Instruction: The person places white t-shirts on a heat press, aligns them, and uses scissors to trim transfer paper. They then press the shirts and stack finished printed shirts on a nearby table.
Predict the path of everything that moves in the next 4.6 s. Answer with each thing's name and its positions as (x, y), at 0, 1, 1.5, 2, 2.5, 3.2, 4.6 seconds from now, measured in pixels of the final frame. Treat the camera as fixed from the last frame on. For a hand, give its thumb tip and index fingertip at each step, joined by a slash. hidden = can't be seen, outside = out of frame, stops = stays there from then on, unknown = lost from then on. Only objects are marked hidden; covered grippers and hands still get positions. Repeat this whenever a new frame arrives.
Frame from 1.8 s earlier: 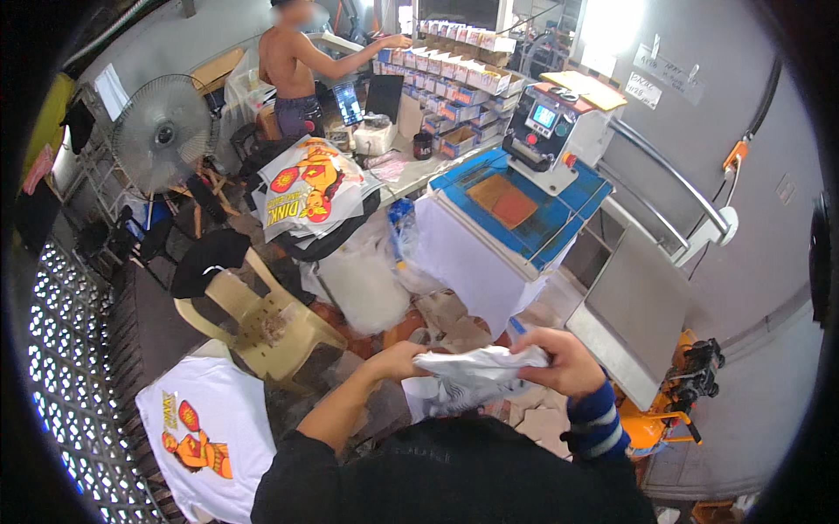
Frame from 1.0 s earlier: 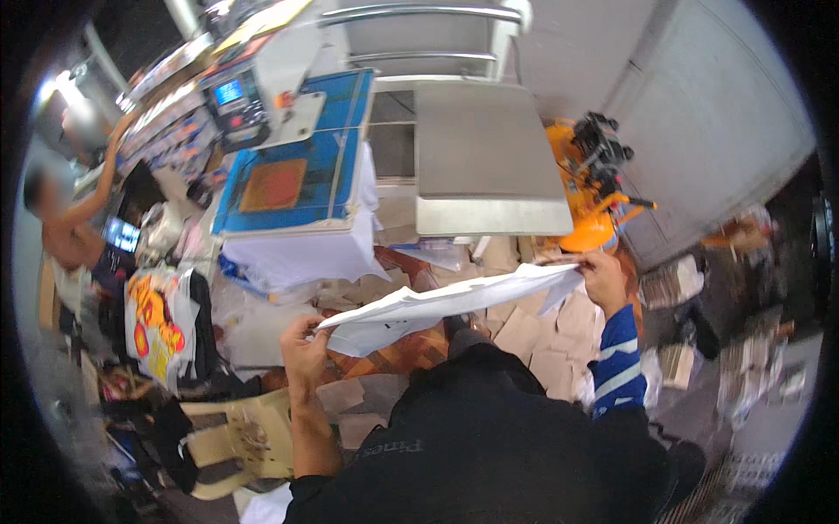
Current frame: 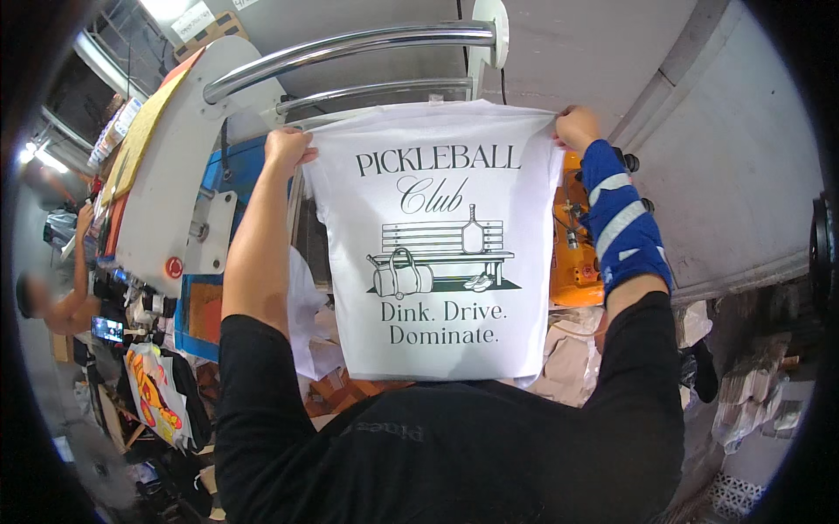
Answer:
white Pickleball Club t-shirt: (440, 249) (445, 274) stops
plain white t-shirt: (309, 314) (309, 314) (309, 314) (309, 314) (309, 314) (309, 314) (276, 300)
blue and white heat press head: (190, 203) (190, 203) (190, 203) (190, 203) (212, 219) (208, 221) (328, 233)
left hand: (311, 136)/(307, 136) (336, 348)/(345, 346) (332, 362)/(327, 350) (165, 290)/(161, 296) (184, 276)/(172, 286) (191, 283)/(171, 287) (232, 251)/(229, 235)
right hand: (554, 119)/(554, 124) (559, 352)/(550, 350) (555, 366)/(553, 372) (541, 385)/(538, 391) (557, 357)/(555, 363) (539, 293)/(536, 289) (282, 285)/(328, 295)

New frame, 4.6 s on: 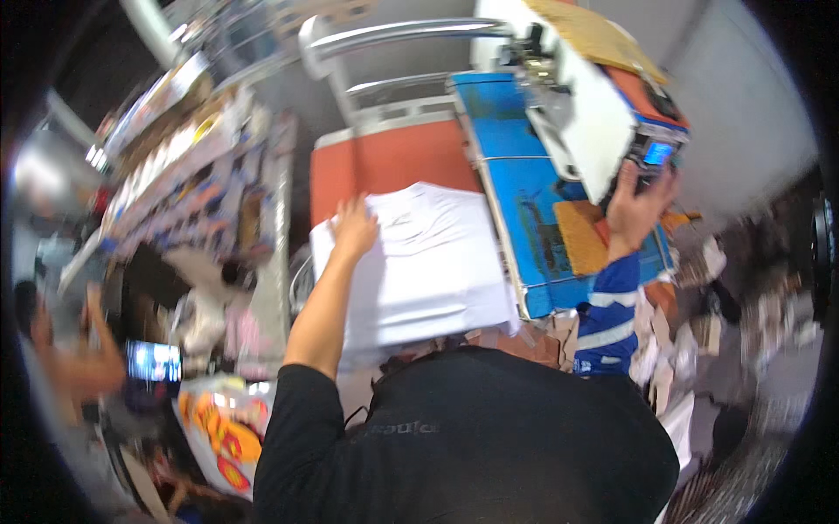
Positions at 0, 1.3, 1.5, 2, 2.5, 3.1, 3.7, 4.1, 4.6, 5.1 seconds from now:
plain white t-shirt: (417, 269) (407, 276) (415, 282) (425, 272) (410, 269) (413, 247) stops
blue and white heat press head: (577, 151) (612, 171) (611, 155) stops
left hand: (371, 212)/(361, 195) (379, 209)/(380, 197) (313, 237)/(308, 223) (300, 242)/(297, 240) (222, 231)/(223, 225) (296, 148)/(298, 152) (319, 241)/(315, 237) (296, 302)/(302, 303) (292, 311)/(300, 308) (300, 303)/(307, 302)
right hand: (627, 163)/(669, 158) (659, 163)/(692, 155) (618, 182)/(629, 181) (510, 215)/(514, 210) (586, 178)/(584, 178) (480, 112)/(480, 117) (491, 230)/(494, 223) (531, 277)/(527, 281) (522, 269)/(520, 275) (530, 266)/(526, 266)

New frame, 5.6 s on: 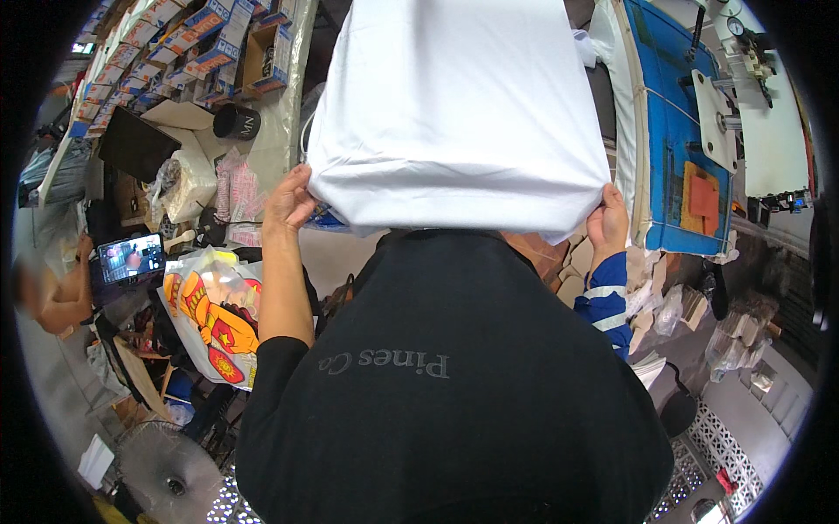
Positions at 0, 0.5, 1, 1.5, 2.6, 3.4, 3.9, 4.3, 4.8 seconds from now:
plain white t-shirt: (456, 105) (452, 114) (463, 108) (463, 113) (471, 105) (460, 77) stops
left hand: (303, 166)/(312, 162) (307, 164)/(317, 156) (370, 121)/(373, 105) (331, 160)/(342, 159) (303, 174)/(307, 165) (314, 38)/(360, 44) outside outside (312, 16)/(337, 16)
right hand: (608, 183)/(603, 182) (596, 183)/(589, 181) (590, 180)/(586, 183) (598, 183)/(591, 180) (596, 187)/(590, 186) (583, 50)/(554, 52) outside/(582, 4) outside/(571, 6) (599, 35)/(587, 32)

